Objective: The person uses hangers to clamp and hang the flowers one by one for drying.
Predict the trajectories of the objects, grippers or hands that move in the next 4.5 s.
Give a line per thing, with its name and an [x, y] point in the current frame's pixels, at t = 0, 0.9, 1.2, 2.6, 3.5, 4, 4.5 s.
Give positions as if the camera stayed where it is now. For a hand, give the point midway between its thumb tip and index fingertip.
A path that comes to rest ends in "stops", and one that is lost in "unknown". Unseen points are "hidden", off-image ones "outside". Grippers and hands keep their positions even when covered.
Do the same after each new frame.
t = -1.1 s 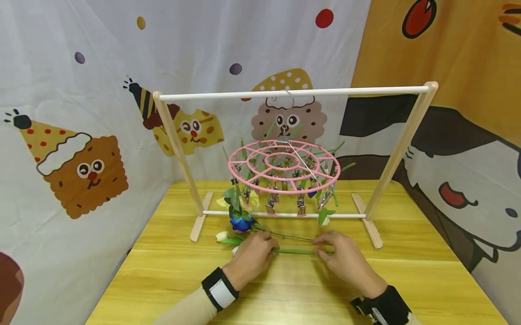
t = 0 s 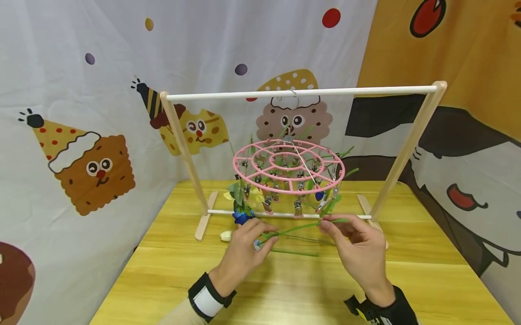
light blue flower with green stem: [291, 230] [267, 226] [263, 225] [262, 220] [265, 221] [266, 223] [272, 220]
left hand: [281, 237] [274, 222] [265, 217] [263, 213] [265, 212] stops
right hand: [328, 225] [303, 221] [302, 218] [300, 210] stops

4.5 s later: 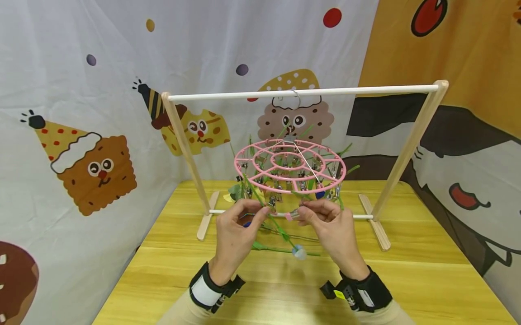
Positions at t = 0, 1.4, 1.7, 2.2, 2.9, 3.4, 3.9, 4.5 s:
light blue flower with green stem: [274, 220] [286, 214] [288, 213] [291, 215] [298, 214] [307, 212] [315, 210] [327, 208]
left hand: [269, 210] [282, 209] [283, 209] [283, 212] [279, 217] [275, 224] [274, 230] [277, 235]
right hand: [304, 210] [302, 209] [304, 208] [306, 207] [311, 205] [318, 205] [327, 207] [335, 216]

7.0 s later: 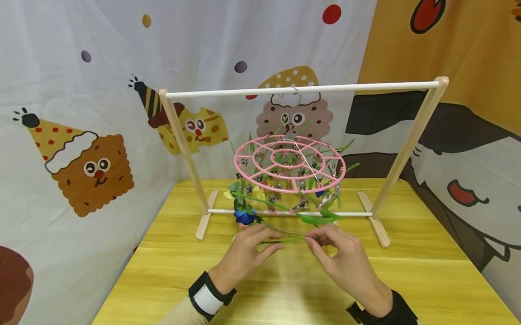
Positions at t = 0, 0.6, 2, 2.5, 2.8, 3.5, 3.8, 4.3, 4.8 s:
white tulip with green leaves: [275, 241] [274, 232] [260, 229] [261, 229] [263, 230] [274, 227] [275, 224] [281, 218] [287, 216]
left hand: [287, 245] [278, 236] [254, 219] [256, 219] [258, 218] [267, 214] [270, 211] [277, 208] [283, 208]
right hand: [309, 244] [308, 227] [287, 221] [292, 218] [296, 213] [296, 206] [299, 206] [303, 202] [305, 202]

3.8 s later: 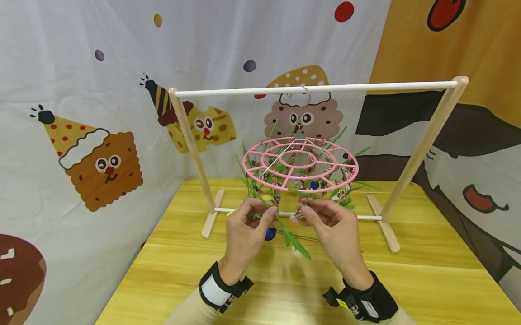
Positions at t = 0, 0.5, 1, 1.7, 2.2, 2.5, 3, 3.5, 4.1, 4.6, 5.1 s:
white tulip with green leaves: [282, 226] [291, 218] [302, 212] [305, 211] [300, 211] [300, 212] [308, 212] [316, 213] [327, 214] [334, 212] [322, 221]
left hand: [277, 211] [284, 209] [290, 209] [293, 208] [291, 210] [291, 210] [292, 217] [297, 225] [306, 238] [311, 243] [318, 253]
right hand: [306, 207] [310, 204] [313, 203] [311, 204] [308, 204] [310, 203] [314, 204] [319, 203] [328, 203] [341, 209] [357, 220]

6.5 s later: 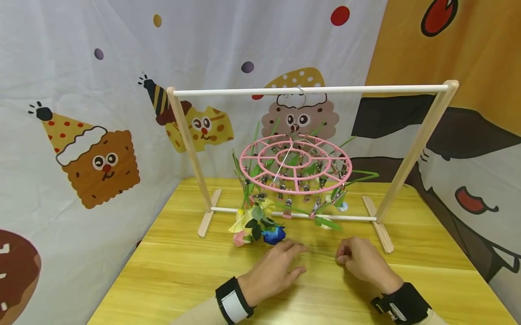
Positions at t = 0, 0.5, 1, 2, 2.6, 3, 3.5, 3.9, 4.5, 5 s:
pink rose with thin stem: [289, 246] [291, 256] [286, 252] [264, 224] [251, 217] [240, 217] [237, 219] [242, 222] [260, 223] [268, 225]
left hand: [310, 261] [298, 262] [293, 257] [268, 235] [256, 220] [248, 217] [244, 214] [247, 212] [260, 218] [270, 220]
right hand: [343, 261] [344, 264] [341, 258] [337, 209] [300, 201] [306, 199] [326, 195] [318, 232] [311, 205] [309, 209]

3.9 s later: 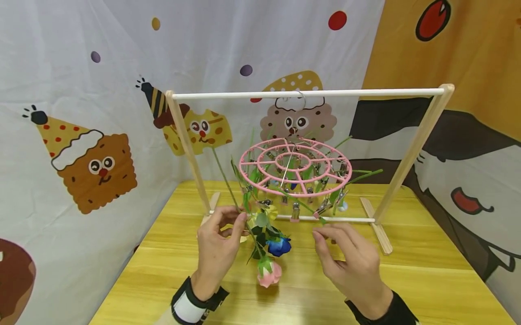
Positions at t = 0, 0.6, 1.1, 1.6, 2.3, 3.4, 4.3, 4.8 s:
pink rose with thin stem: [247, 226] [264, 226] [273, 229] [279, 227] [286, 222] [291, 222] [294, 221] [294, 218]
left hand: [248, 216] [261, 221] [271, 223] [276, 221] [282, 216] [284, 217] [288, 214] [288, 215]
right hand: [320, 234] [312, 208] [309, 212] [305, 213] stops

